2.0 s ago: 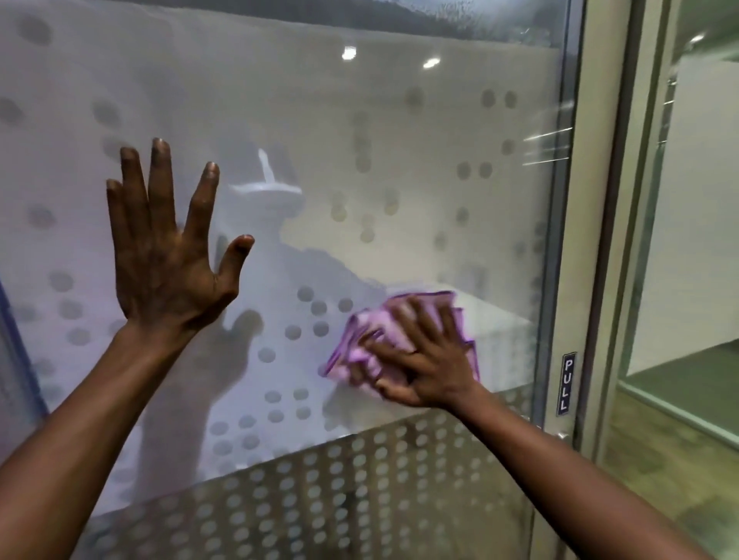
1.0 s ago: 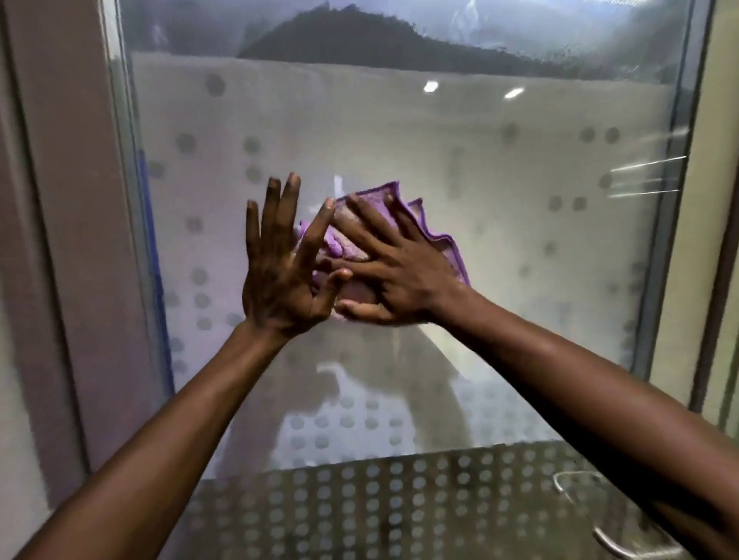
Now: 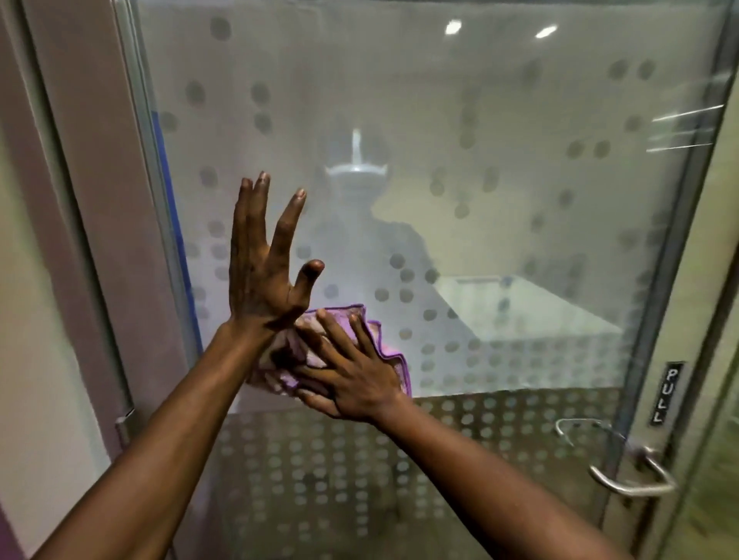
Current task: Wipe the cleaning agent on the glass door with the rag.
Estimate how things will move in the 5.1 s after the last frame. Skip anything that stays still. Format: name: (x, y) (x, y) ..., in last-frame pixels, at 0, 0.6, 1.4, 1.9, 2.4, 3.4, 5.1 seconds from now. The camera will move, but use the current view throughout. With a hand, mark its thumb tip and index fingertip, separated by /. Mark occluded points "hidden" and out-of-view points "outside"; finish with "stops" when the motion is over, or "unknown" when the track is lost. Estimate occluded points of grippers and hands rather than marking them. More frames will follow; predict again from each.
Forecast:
purple rag: (333, 352) (573, 347) (342, 248) (298, 208) (307, 380) (398, 357) outside
left hand: (321, 258)/(290, 219) (355, 277)/(333, 222) (321, 276)/(297, 221) (291, 264)/(261, 209) (299, 280)/(278, 227) (304, 297)/(276, 234) outside
right hand: (305, 379)/(295, 344) (550, 326)/(588, 312) (296, 285)/(287, 234) (260, 234)/(254, 184) (290, 414)/(261, 389) (378, 390)/(353, 360) outside

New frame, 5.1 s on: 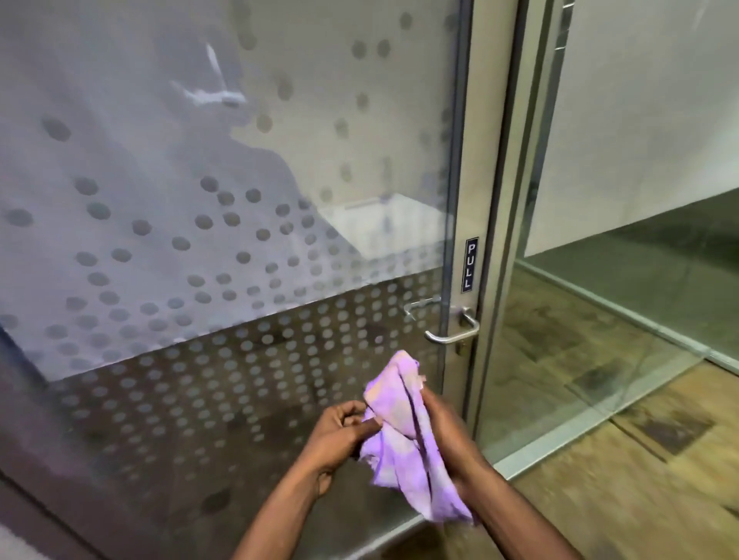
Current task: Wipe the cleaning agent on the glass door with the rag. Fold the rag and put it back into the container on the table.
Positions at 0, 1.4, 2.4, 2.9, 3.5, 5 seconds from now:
purple rag: (408, 439) (591, 531) outside outside hidden hidden
left hand: (385, 424)/(379, 424) (529, 532)/(543, 499) outside outside unknown
right hand: (421, 380)/(402, 393) (671, 521)/(665, 505) outside outside unknown

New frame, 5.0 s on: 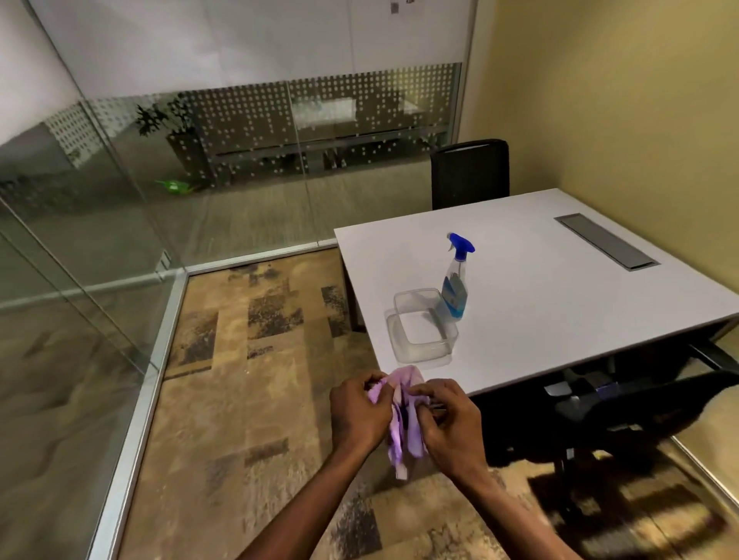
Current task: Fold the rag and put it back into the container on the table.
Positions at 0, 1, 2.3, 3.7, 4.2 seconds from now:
purple rag: (401, 416) (442, 302) (428, 260) (425, 275) (418, 278)
left hand: (387, 383)/(388, 379) (414, 308)/(415, 298) (413, 290)/(400, 290) (422, 314)/(409, 305) (433, 320)/(420, 313)
right hand: (420, 406)/(410, 394) (438, 315)/(432, 309) (418, 280)/(419, 282) (427, 306)/(422, 305) (416, 312)/(407, 307)

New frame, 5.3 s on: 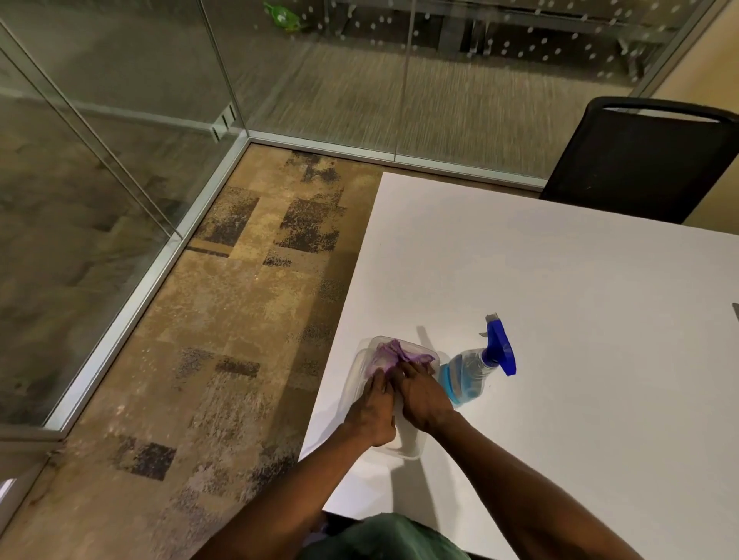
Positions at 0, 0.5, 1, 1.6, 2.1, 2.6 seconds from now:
purple rag: (397, 364) (401, 366) (402, 392) stops
spray bottle with blue trigger: (473, 367) (473, 367) (475, 366) (433, 362) (384, 395) (379, 394)
left hand: (398, 413)/(391, 368) (433, 381)/(427, 347) (448, 389)/(461, 351) (384, 383)/(402, 348) (359, 414)/(365, 382) (355, 416)/(361, 384)
right hand: (392, 386)/(390, 367) (457, 381)/(487, 391) (467, 367)/(477, 368) (425, 374)/(440, 359) (377, 407)/(388, 383) (373, 406)/(380, 386)

